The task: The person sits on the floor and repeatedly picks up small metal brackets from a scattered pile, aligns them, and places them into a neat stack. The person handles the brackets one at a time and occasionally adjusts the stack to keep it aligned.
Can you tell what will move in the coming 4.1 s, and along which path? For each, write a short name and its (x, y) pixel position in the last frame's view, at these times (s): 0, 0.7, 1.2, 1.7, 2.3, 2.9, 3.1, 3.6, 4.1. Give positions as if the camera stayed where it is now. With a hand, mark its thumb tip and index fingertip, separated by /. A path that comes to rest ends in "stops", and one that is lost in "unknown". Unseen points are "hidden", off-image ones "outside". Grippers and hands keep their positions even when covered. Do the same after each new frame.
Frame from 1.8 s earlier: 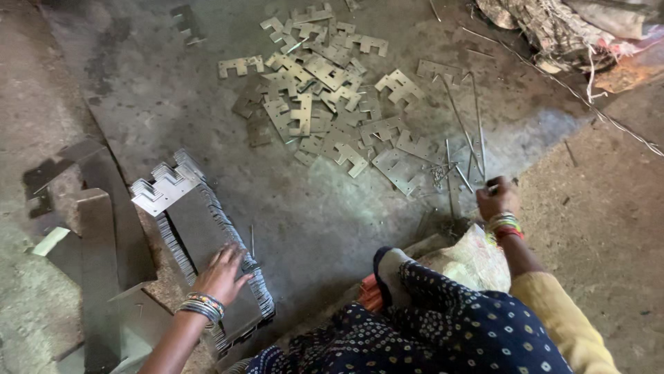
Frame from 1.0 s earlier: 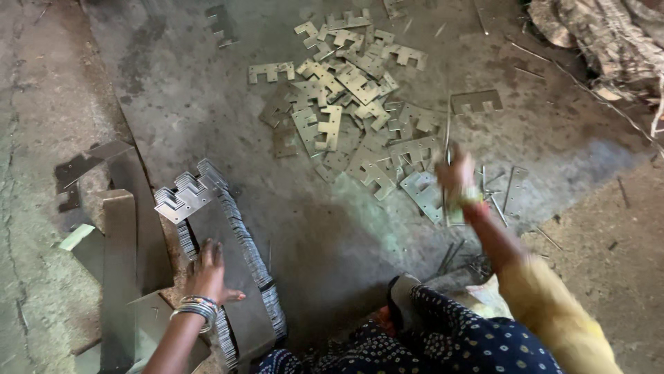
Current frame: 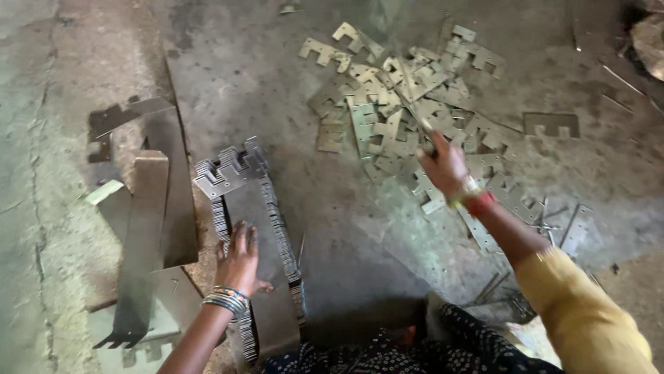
long metal tongs: (411, 102) (426, 112) (514, 162) (496, 148) (627, 200) outside outside stops
E-shaped metal bracket: (325, 53) (316, 57) (345, 67) (345, 67) (345, 67) (345, 67) (345, 67) (345, 67) hidden
E-shaped metal bracket: hidden hidden hidden hidden hidden hidden hidden (366, 168) (359, 185)
left hand: (270, 290)/(251, 225) (271, 291)/(251, 227) (299, 288)/(287, 241) (330, 311)/(328, 268) (359, 329)/(361, 287) (376, 239)/(379, 213) (378, 182)/(386, 165) (369, 189)/(373, 174) (396, 191)/(395, 190)
right hand: (419, 153)/(423, 127) (460, 170)/(461, 153) (512, 198)/(516, 176) (483, 202)/(490, 183) (575, 237)/(595, 221) (617, 269)/(646, 247) (562, 205)/(575, 183) (527, 188)/(525, 177) (453, 207)/(454, 188)

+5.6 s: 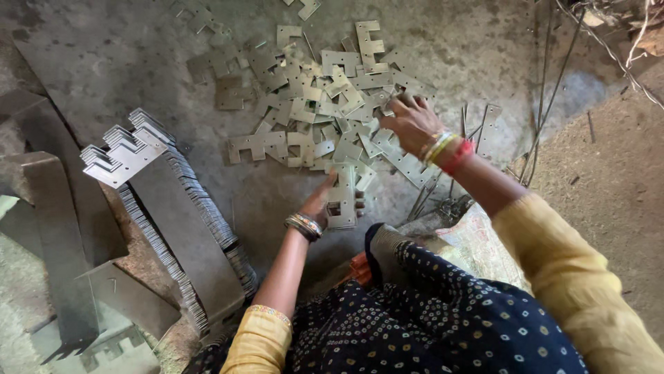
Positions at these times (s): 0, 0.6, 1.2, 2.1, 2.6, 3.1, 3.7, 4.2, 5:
bunch of E-shaped metal brackets: (342, 195) (343, 195) (335, 196) (314, 192) (319, 182) (319, 187) (306, 195) (301, 194) (311, 182)
E-shaped metal bracket: (369, 46) (369, 46) (369, 46) (369, 46) (369, 46) (369, 46) (369, 46) (374, 42) (333, 116)
left hand: (329, 174)/(350, 182) (325, 168)/(348, 176) (330, 178)/(329, 173) (299, 184)/(309, 176) (287, 172)/(308, 164) (289, 187)/(308, 179) (265, 186)/(292, 176) (288, 182)/(308, 177) (302, 182)/(303, 173)
right hand: (399, 133)/(381, 128) (393, 159)/(398, 144) (390, 180)/(385, 170) (372, 117)/(380, 106) (365, 164)/(377, 138) (350, 158)/(340, 137) (330, 146)/(315, 135) (372, 54)/(379, 33) (371, 123)/(353, 106)

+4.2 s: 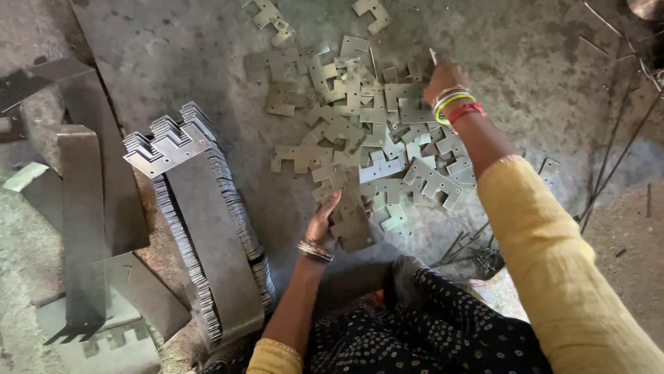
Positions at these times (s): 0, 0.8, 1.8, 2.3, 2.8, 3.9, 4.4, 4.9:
bunch of E-shaped metal brackets: (345, 208) (352, 198) (348, 200) (349, 201) (350, 202) (347, 206) (361, 208) (358, 206)
E-shaped metal bracket: (438, 75) (394, 138) hidden hidden hidden hidden hidden hidden
left hand: (336, 194)/(354, 192) (345, 196)/(345, 188) (346, 194)/(359, 194) (333, 191)/(352, 189) (344, 194)/(357, 195) (342, 203)/(349, 200) (339, 193)/(359, 196) (354, 203)/(363, 198)
right hand: (432, 86)/(442, 68) (426, 151)/(412, 132) (403, 126)/(418, 95) (413, 155)/(405, 142) (425, 141)/(414, 121) (394, 198)/(399, 172) (425, 175)/(421, 166) (472, 135)/(469, 125)

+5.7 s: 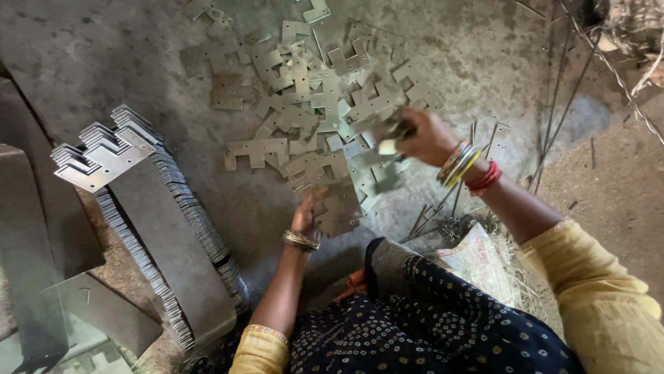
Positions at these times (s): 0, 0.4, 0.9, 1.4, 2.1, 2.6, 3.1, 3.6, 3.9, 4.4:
bunch of E-shaped metal brackets: (327, 193) (322, 203) (321, 198) (328, 195) (163, 201) (169, 217) (152, 227) (159, 238) (158, 232) (148, 239)
left hand: (311, 197)/(325, 192) (309, 201)/(317, 197) (302, 200)/(315, 196) (297, 198)/(316, 194) (175, 220)/(161, 200) (167, 237)/(149, 206) (124, 225)/(128, 240) (90, 247)/(100, 227) (127, 241)/(115, 232) (73, 230)/(73, 226)
right hand: (398, 143)/(395, 126) (391, 147)/(396, 131) (418, 152)/(417, 138) (360, 181)/(351, 159) (187, 213)/(172, 161) (190, 226)/(158, 173) (176, 236)/(140, 187) (180, 241)/(139, 205) (176, 239)/(142, 196) (180, 235)/(149, 195)

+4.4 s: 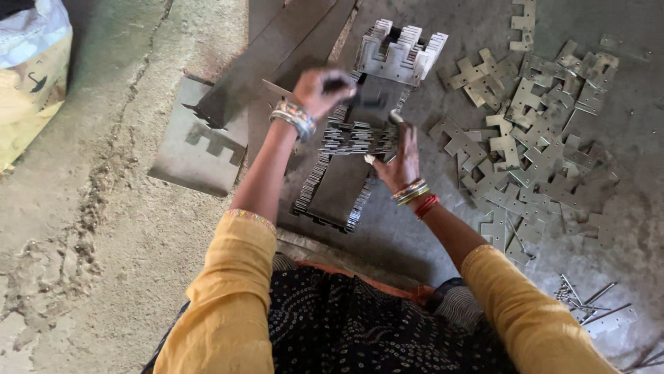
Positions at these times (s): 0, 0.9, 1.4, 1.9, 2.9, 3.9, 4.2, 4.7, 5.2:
bunch of E-shaped metal brackets: (359, 138) (360, 139) (407, 58) (410, 52) (411, 70) stops
left hand: (359, 90)/(356, 86) (321, 111)/(327, 102) (366, 137)/(337, 101) (364, 45)/(344, 31) (462, 174)/(471, 158) (443, 225)/(445, 197) (446, 225)/(440, 207) (424, 237)/(424, 237) (432, 237)/(435, 236)
right hand: (371, 156)/(401, 116) (369, 162)/(386, 105) (402, 91)/(443, 48) (405, 88)/(466, 41) (577, 227)/(591, 212) (511, 238)/(526, 212) (534, 244)/(551, 233) (512, 215)/(552, 204) (504, 235)/(524, 219)

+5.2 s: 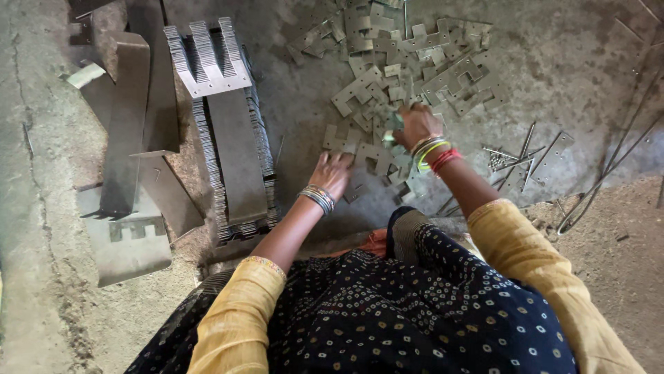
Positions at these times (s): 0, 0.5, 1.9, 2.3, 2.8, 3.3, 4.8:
small bunch of E-shaped metal brackets: (351, 185) (346, 181) (350, 166) (347, 177) (349, 180) (345, 178) (332, 175)
left hand: (342, 180)/(348, 176) (337, 181)/(334, 168) (338, 151)/(356, 154) (330, 152)/(353, 153) (333, 154)/(362, 161) (339, 157)/(351, 162) (298, 150)/(344, 156)
right hand: (396, 137)/(402, 113) (388, 131)/(389, 114) (418, 150)/(424, 135) (399, 181)/(407, 157) (415, 159)/(394, 146) (417, 152)/(412, 145) (408, 135)/(397, 131)

